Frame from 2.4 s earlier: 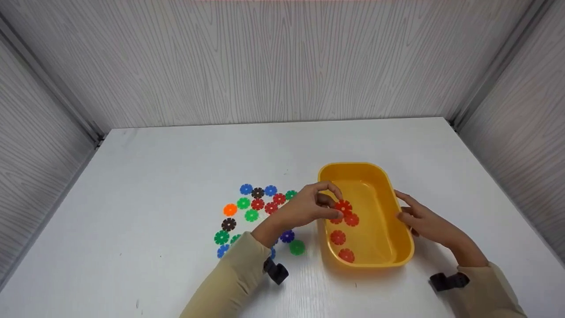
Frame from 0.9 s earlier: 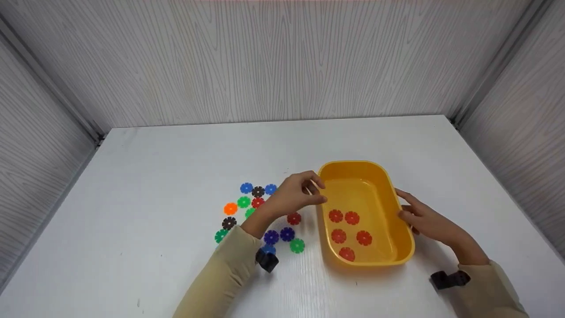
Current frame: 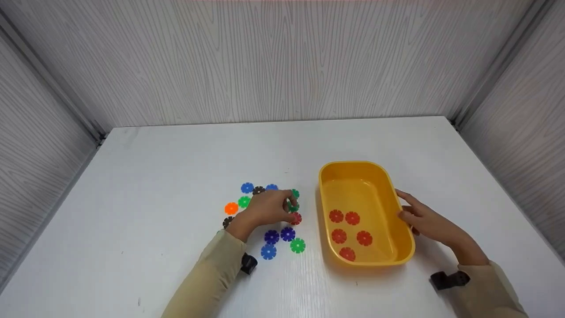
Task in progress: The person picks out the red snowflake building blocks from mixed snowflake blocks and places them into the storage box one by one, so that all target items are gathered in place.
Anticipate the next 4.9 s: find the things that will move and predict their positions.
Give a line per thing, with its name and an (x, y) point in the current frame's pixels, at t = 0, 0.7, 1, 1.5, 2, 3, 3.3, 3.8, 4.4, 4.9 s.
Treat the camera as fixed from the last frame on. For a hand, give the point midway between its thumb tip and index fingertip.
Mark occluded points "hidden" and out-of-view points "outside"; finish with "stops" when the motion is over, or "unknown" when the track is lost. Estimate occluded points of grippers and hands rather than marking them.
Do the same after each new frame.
red snowflake block: (295, 218) (295, 220) (295, 220) (295, 220) (298, 214) (326, 191) (339, 193) (364, 190) (365, 192) (348, 227)
left hand: (294, 209) (294, 216) (295, 217) (294, 215) (296, 209) (321, 185) (335, 186) (358, 184) (361, 187) (347, 184)

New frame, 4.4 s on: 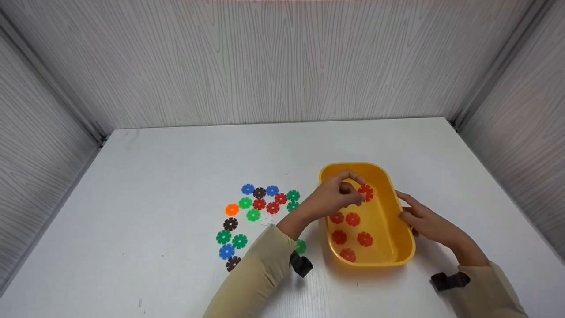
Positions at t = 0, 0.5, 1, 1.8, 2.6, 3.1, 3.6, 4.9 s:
red snowflake block: (365, 193) (348, 228) stops
left hand: (361, 188) (348, 185) (299, 177) (274, 199) (272, 204) (272, 205) (273, 207) (281, 197)

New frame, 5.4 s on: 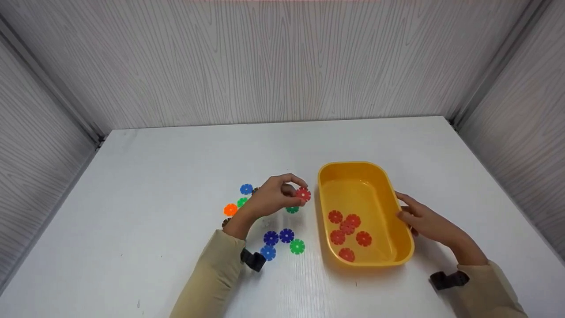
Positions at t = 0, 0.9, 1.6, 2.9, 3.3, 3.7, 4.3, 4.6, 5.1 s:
red snowflake block: (303, 195) (359, 215) (361, 223) (355, 244) stops
left hand: (304, 190) (357, 213) (360, 221) (298, 187) (269, 187) (258, 194) (254, 199) stops

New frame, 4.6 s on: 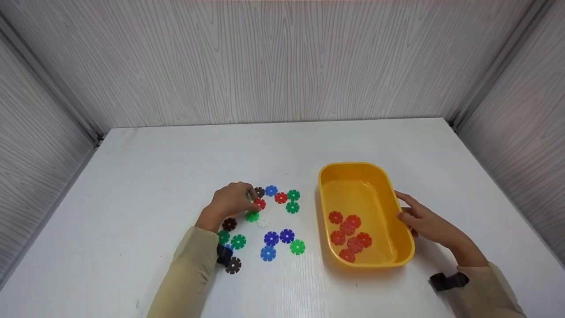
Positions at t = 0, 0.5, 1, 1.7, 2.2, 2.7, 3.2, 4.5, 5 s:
red snowflake block: (260, 204) (261, 205) (262, 205) (263, 200) (278, 193) (308, 187) (341, 196) (343, 233) (343, 233)
left hand: (255, 201) (256, 201) (258, 200) (263, 199) (278, 190) (308, 185) (342, 192) (315, 190) (288, 187)

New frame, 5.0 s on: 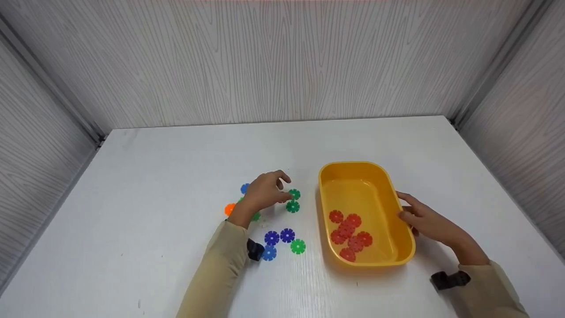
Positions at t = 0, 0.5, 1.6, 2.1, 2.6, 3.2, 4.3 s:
red snowflake block: (281, 197) (281, 197) (281, 198) (283, 199) (295, 189) (321, 192) (353, 222)
left hand: (288, 186) (280, 190) (281, 194) (284, 195) (295, 184) (320, 187) (358, 197)

